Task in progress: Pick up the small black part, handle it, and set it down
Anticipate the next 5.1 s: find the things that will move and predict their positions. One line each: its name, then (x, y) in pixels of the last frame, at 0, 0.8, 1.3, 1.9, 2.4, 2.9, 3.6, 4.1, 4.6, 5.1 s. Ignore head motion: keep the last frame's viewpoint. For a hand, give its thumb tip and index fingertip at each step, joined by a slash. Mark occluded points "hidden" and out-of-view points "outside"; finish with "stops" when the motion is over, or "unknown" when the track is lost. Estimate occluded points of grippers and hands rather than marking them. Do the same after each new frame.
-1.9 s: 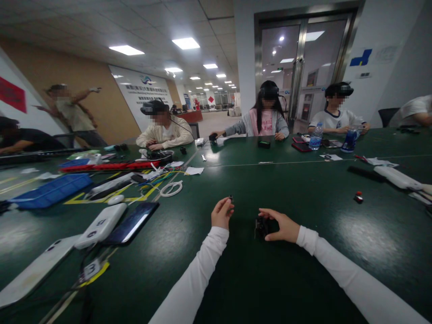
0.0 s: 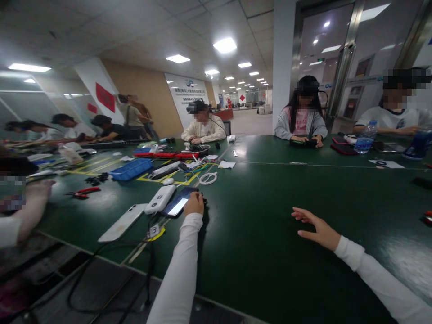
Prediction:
small black mechanical assembly: (204, 201) (201, 203) (200, 203) (201, 203) (201, 203) (201, 203) (203, 203) (266, 214) (298, 221) (297, 221)
left hand: (202, 196)/(199, 195) (191, 197)/(189, 196) (195, 196)/(194, 195) (197, 199)/(195, 197) (198, 199)/(197, 198) (198, 198)/(197, 198) (203, 200)/(202, 198) (270, 215)/(272, 209) (295, 221)/(298, 216) (294, 223)/(296, 215)

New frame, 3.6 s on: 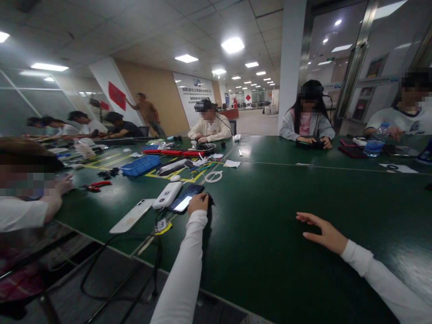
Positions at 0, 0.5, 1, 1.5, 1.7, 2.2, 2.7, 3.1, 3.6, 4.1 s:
small black mechanical assembly: (209, 200) (270, 213) (303, 221) stops
tiny black and silver piece: hidden hidden hidden hidden (300, 218) (292, 208) (285, 198) (254, 181) (267, 189) (292, 211)
left hand: (208, 196)/(207, 195) (275, 214)/(277, 208) (300, 222)/(304, 216) (299, 224)/(301, 216) (299, 223)/(300, 216) (299, 221)/(301, 216) (283, 202)/(282, 197) (253, 185)/(253, 184) (268, 194)/(266, 191) (288, 215)/(291, 211)
right hand: (306, 234)/(299, 213) (305, 233)/(298, 211) (304, 235)/(299, 204) stops

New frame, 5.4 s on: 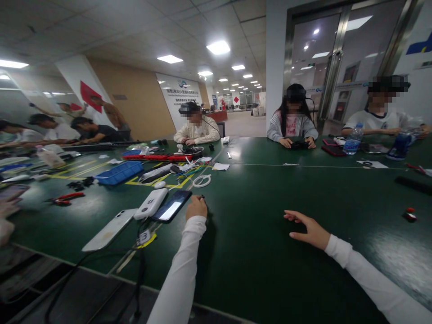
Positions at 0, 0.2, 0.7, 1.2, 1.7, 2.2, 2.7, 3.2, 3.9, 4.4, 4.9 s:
small black mechanical assembly: (203, 202) (203, 205) (204, 206) (204, 206) (204, 205) (204, 206) (205, 206) (210, 206) (291, 223) stops
left hand: (202, 199)/(200, 199) (198, 197)/(195, 197) (198, 203)/(196, 202) (200, 203)/(198, 203) (203, 203)/(200, 203) (203, 203)/(201, 203) (202, 203)/(201, 202) (209, 203)/(209, 202) (288, 223)/(289, 218) stops

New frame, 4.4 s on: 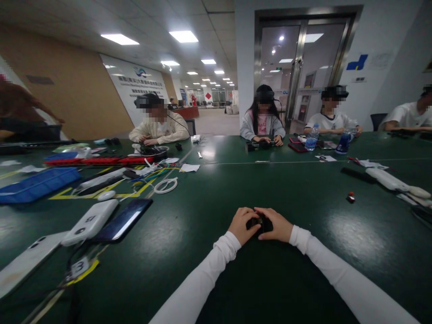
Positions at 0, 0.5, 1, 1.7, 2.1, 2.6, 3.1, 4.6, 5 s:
small black mechanical assembly: (261, 223) (261, 223) (260, 223) (260, 224) (256, 222) (161, 215) (151, 222) (152, 221) (182, 214)
tiny black and silver piece: hidden hidden (246, 204) (239, 203) (255, 220) hidden hidden hidden hidden
left hand: (259, 226)/(260, 218) (258, 224)/(259, 219) (242, 208)/(243, 203) (239, 208)/(238, 204) (251, 227)/(254, 220) (168, 214)/(166, 210) (142, 219)/(139, 219) (152, 218)/(146, 217) (186, 217)/(182, 210)
right hand: (261, 240)/(256, 208) (261, 240)/(255, 208) (260, 240)/(254, 208) (261, 240)/(254, 208) (264, 229)/(258, 203) (264, 232)/(259, 208) stops

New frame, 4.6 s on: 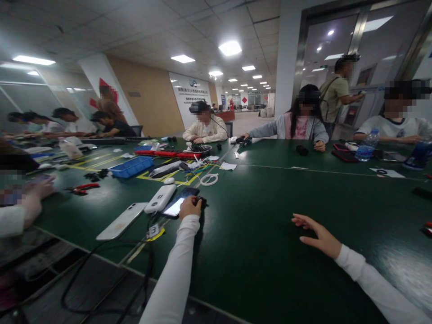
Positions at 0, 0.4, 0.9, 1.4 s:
small black mechanical assembly: (200, 202) (223, 202) (302, 229) (301, 228)
left hand: (201, 200)/(197, 198) (227, 205)/(224, 198) (298, 236)/(300, 223) (297, 232)/(299, 226)

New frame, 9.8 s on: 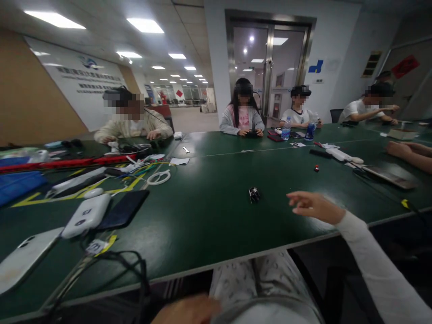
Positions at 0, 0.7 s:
left hand: (220, 250)/(220, 242) (253, 202)/(252, 191)
right hand: (298, 213)/(289, 196) (258, 206)/(254, 186)

